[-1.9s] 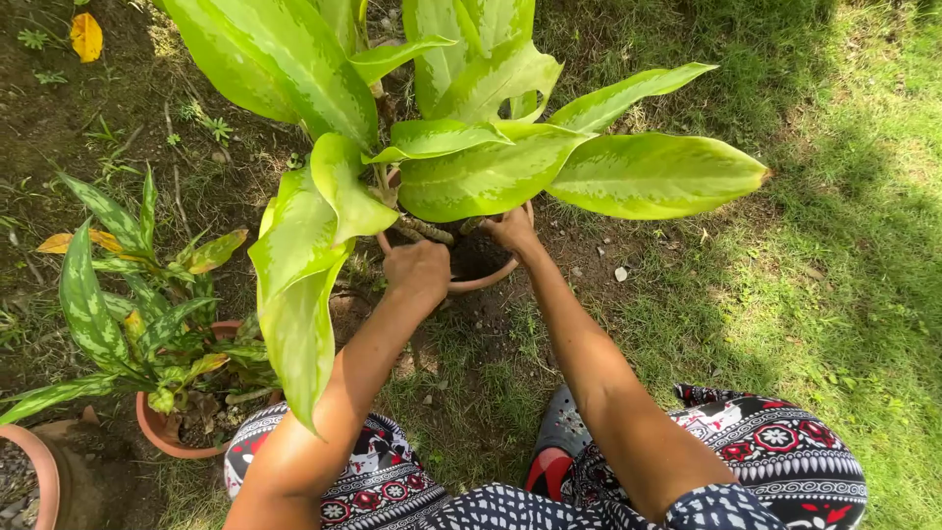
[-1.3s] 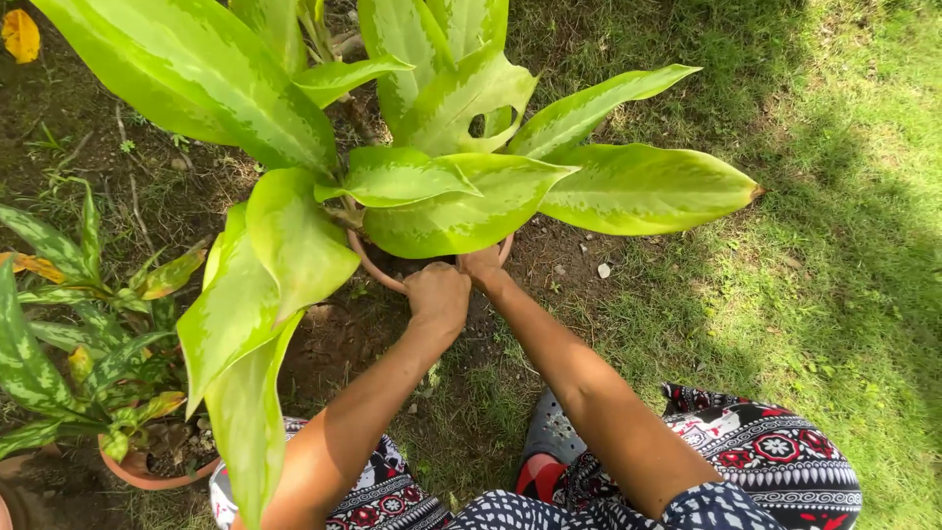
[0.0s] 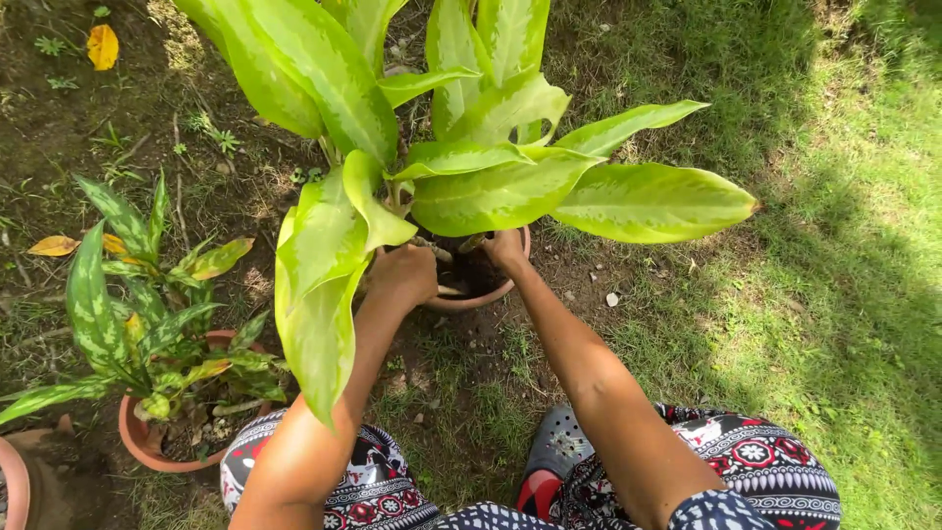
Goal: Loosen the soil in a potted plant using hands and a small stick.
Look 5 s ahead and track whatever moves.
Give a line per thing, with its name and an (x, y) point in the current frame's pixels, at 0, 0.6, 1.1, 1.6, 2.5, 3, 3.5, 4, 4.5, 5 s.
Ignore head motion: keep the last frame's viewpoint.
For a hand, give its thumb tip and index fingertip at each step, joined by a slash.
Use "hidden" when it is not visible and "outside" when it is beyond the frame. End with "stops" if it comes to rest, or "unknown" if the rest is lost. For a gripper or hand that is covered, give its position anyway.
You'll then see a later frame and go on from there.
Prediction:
small flat wooden stick: (442, 289) (472, 293) (447, 283) (446, 284) (445, 286) (463, 294) (462, 286) (462, 277) (446, 275) (446, 286)
left hand: (425, 279)/(417, 271) (463, 312)/(479, 290) (437, 291)/(429, 290) (467, 310)/(460, 304) (436, 293)/(426, 290) (452, 281)/(453, 275) (487, 295)/(482, 288) (453, 283)/(452, 280) (412, 248)/(398, 243) (464, 274)/(455, 277)
right hand: (479, 238)/(481, 214) (475, 244)/(473, 224) (470, 242)/(474, 225) (455, 260)/(455, 239) (475, 241)/(473, 225) (470, 233)/(467, 211) (463, 260)/(459, 238) (476, 255)/(473, 237) (470, 231)/(468, 208) (468, 256)/(469, 226)

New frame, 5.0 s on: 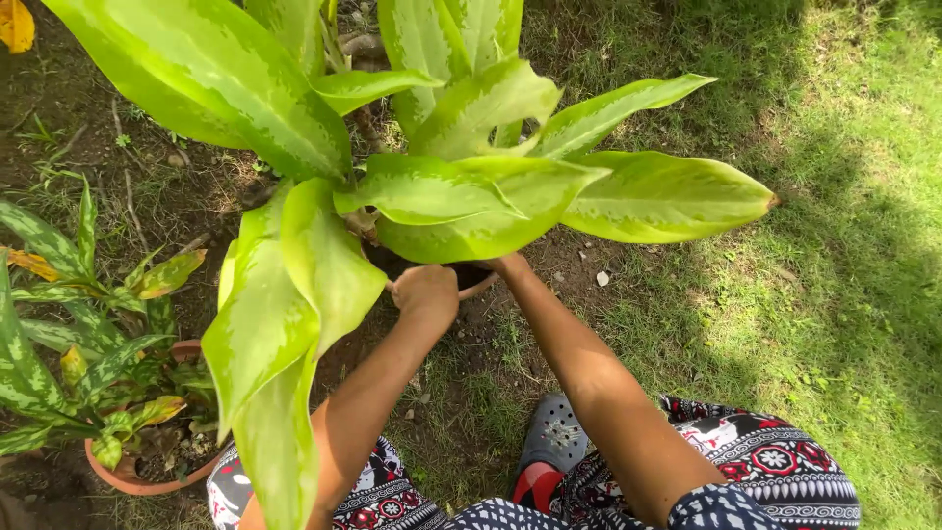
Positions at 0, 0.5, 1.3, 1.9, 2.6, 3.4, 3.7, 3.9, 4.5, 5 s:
small flat wooden stick: (428, 277) (429, 290) (442, 289) (457, 290) (436, 276) (441, 284) (442, 286) (438, 286) (425, 283) (428, 289)
left hand: (447, 265)/(438, 267) (427, 310)/(426, 299) (439, 273)/(440, 246) (454, 308)/(461, 290) (422, 295)/(417, 288) (446, 313)/(441, 309) (430, 333)/(431, 305) (420, 327)/(427, 282) (412, 276)/(418, 249) (435, 250)/(429, 224)
right hand: (451, 240)/(451, 207) (440, 264)/(444, 220) (471, 238)/(464, 213) (449, 245)/(443, 220) (466, 219)/(464, 198) (464, 224)/(465, 203) (461, 227)/(463, 208) (458, 224)/(464, 207) (462, 229)/(460, 214) (490, 214)/(481, 200)

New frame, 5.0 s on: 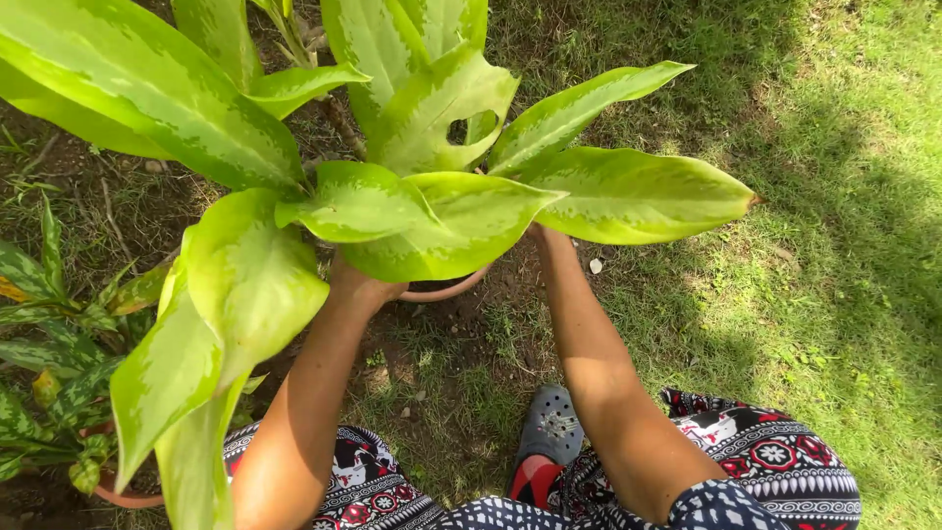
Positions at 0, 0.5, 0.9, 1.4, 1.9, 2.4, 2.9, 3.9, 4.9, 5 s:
small flat wooden stick: (411, 284) (416, 289) (419, 293) (405, 280) hidden hidden hidden (422, 286) (433, 289) (434, 290)
left hand: (414, 243)/(406, 217) (451, 258)/(437, 239) (419, 310)/(421, 297) (395, 300)/(388, 290) (439, 306)/(438, 297) (424, 302)/(423, 283) (393, 274)/(393, 249) (417, 313)/(415, 286) (422, 316)/(419, 317) (425, 307)/(433, 298)
right hand: (470, 202)/(461, 189) (446, 215)/(446, 201) (416, 247)/(424, 214) (444, 226)/(447, 209) (440, 222)/(445, 199) (445, 221)/(453, 198) (428, 246)/(425, 222) (432, 234)/(445, 201) (425, 243)/(436, 223) (427, 242)/(433, 218)

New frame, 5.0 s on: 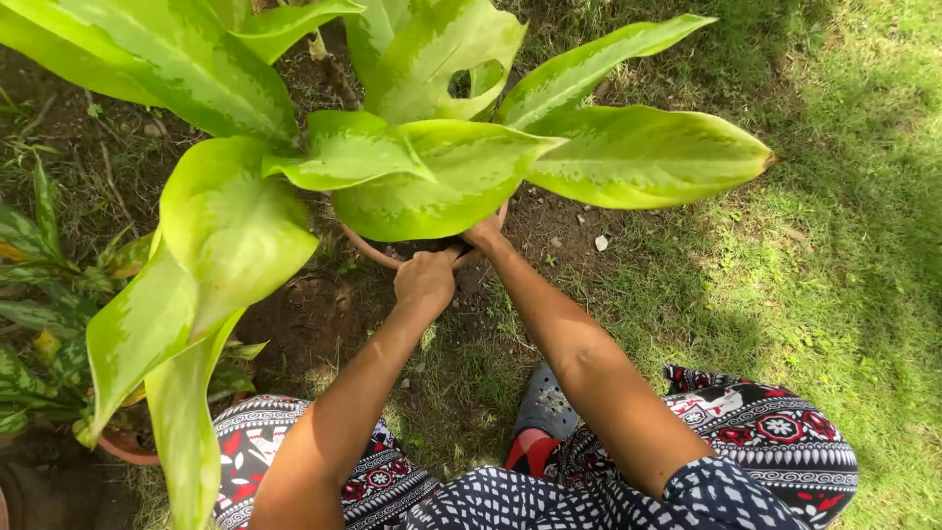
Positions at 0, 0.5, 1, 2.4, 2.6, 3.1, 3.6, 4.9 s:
small flat wooden stick: (452, 252) (427, 245) (431, 235) (440, 264) hidden hidden hidden (428, 259)
left hand: (443, 268)/(451, 261) (420, 257)/(413, 258) (416, 247)/(412, 249) (411, 258)/(402, 260) (468, 248)/(461, 218) (457, 215)/(450, 196) (487, 216)/(473, 195) (428, 280)/(428, 272)
right hand: (444, 208)/(449, 184) (444, 206)/(446, 180) (454, 191)/(447, 194) (451, 191)/(456, 173) (466, 203)/(464, 192) (443, 197)/(439, 176) (446, 205)/(452, 169) (437, 219)/(460, 178)

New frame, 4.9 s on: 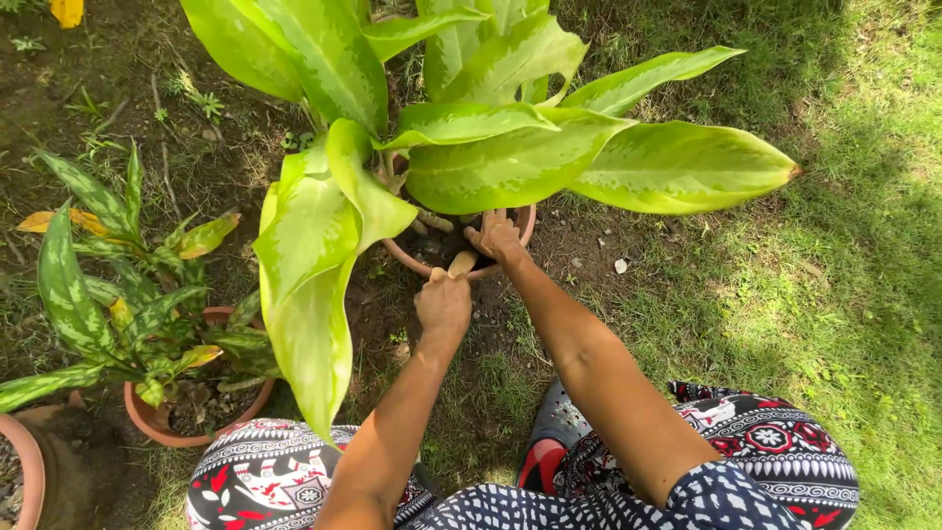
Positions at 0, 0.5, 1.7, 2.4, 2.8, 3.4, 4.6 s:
small flat wooden stick: (459, 266) hidden (421, 270) hidden hidden (419, 268) hidden
left hand: (458, 286)/(457, 279) (450, 244)/(449, 234) (399, 279)/(390, 272) (479, 260)/(475, 258) (431, 222)/(409, 206) (404, 271)/(405, 268) (395, 259)/(397, 212)
right hand: (466, 232)/(490, 195) (473, 210)/(481, 182) (443, 269)/(452, 236) (473, 220)/(475, 202) (437, 285)/(438, 238) (447, 277)/(434, 243) (430, 274)/(434, 228)

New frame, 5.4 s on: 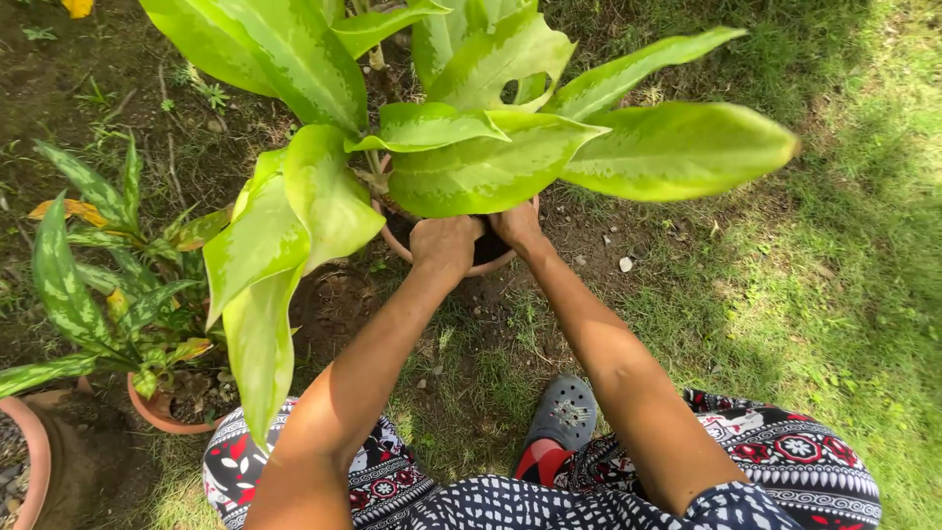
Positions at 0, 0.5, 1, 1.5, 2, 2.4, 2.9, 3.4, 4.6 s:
small flat wooden stick: hidden hidden hidden hidden hidden (408, 248) hidden hidden (462, 231)
left hand: (466, 239)/(466, 238) (447, 249)/(441, 242) (453, 271)/(446, 266) (450, 217)/(450, 218) (409, 259)/(407, 249) (447, 274)/(422, 270) (465, 270)/(460, 257) (441, 229)/(440, 224) (444, 237)/(441, 204)
right hand: (487, 211)/(484, 188) (456, 268)/(465, 254) (452, 269)/(457, 250) (477, 218)/(471, 206) (470, 239)/(468, 225) (460, 260)/(458, 243) (463, 240)/(463, 233) (483, 236)/(479, 199) (481, 185)/(479, 167)

